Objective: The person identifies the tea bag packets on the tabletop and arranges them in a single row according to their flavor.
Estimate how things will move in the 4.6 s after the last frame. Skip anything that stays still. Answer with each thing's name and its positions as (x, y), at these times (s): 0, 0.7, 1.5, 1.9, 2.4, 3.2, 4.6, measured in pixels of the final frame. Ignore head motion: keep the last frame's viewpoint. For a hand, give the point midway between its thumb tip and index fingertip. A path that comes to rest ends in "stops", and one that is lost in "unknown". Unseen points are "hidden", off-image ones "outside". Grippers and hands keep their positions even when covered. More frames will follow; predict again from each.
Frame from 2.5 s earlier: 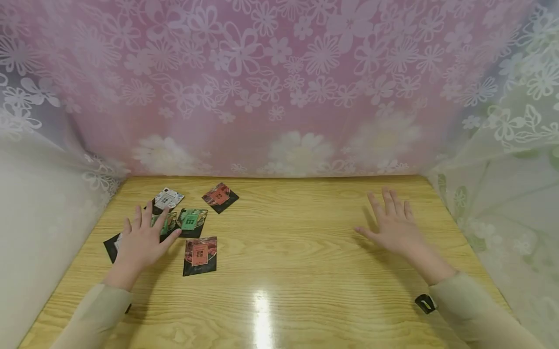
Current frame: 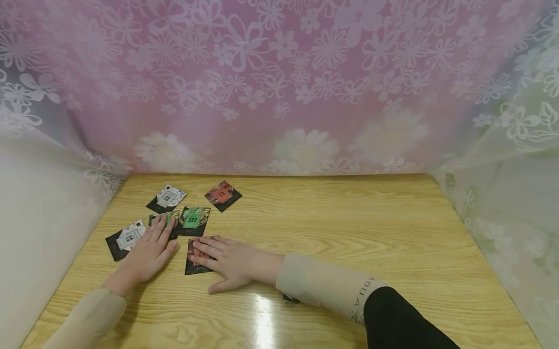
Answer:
red and black tea packet: (203, 255) (229, 249) (298, 230) (330, 224) (358, 221) (370, 220) (390, 213)
right hand: (204, 273) (232, 267) (300, 247) (331, 241) (358, 235) (366, 231) (382, 227)

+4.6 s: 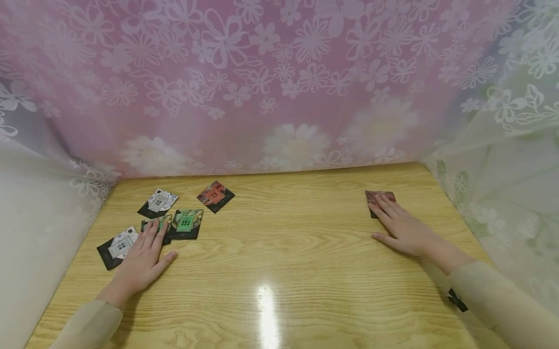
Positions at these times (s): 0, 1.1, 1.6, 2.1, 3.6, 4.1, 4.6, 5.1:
red and black tea packet: (383, 205) (395, 204) stops
red and black tea packet: (216, 197) (216, 197) (216, 197) (216, 197) (216, 197) (214, 196) (221, 196) (249, 191)
right hand: (376, 218) (389, 218) (383, 212) (349, 201) (235, 204) (218, 206) (222, 211) (249, 204)

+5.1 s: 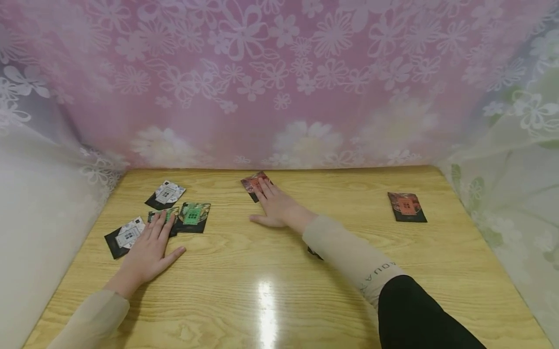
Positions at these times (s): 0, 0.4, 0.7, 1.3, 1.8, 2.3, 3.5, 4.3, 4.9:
red and black tea packet: (258, 187) (279, 189) (292, 191) (316, 197) (338, 200) (356, 203) (367, 205) stops
right hand: (257, 201) (277, 202) (290, 204) (313, 210) (334, 214) (350, 215) (361, 218) (363, 219) unknown

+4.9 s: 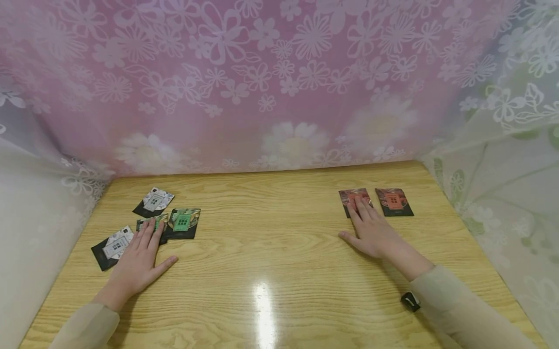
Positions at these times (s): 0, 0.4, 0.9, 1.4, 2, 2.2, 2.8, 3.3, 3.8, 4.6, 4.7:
green and black tea packet: (183, 224) (183, 224) (183, 224) (183, 224) (183, 224) (183, 224) (183, 224) (183, 223) (189, 223) (232, 218) (239, 217)

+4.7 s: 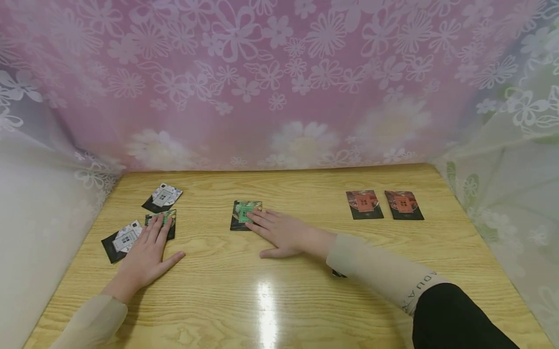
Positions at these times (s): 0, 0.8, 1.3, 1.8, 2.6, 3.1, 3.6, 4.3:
green and black tea packet: (246, 215) (295, 211) (312, 210) (319, 210) (319, 209) (320, 208) hidden hidden
right hand: (257, 239) (308, 234) (325, 232) (332, 231) (317, 228) (317, 228) unknown

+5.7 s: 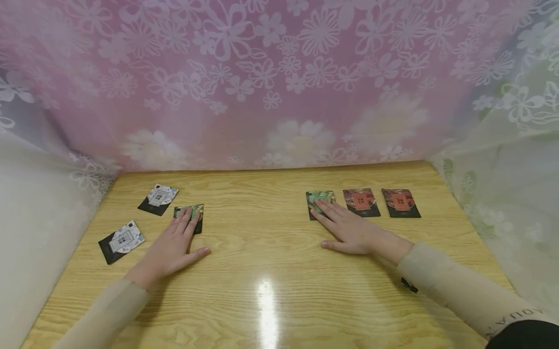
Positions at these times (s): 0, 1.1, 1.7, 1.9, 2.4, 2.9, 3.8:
green and black tea packet: (188, 220) (255, 209) (277, 206) (281, 206) stops
left hand: (211, 229) (277, 218) (299, 213) (303, 212) unknown

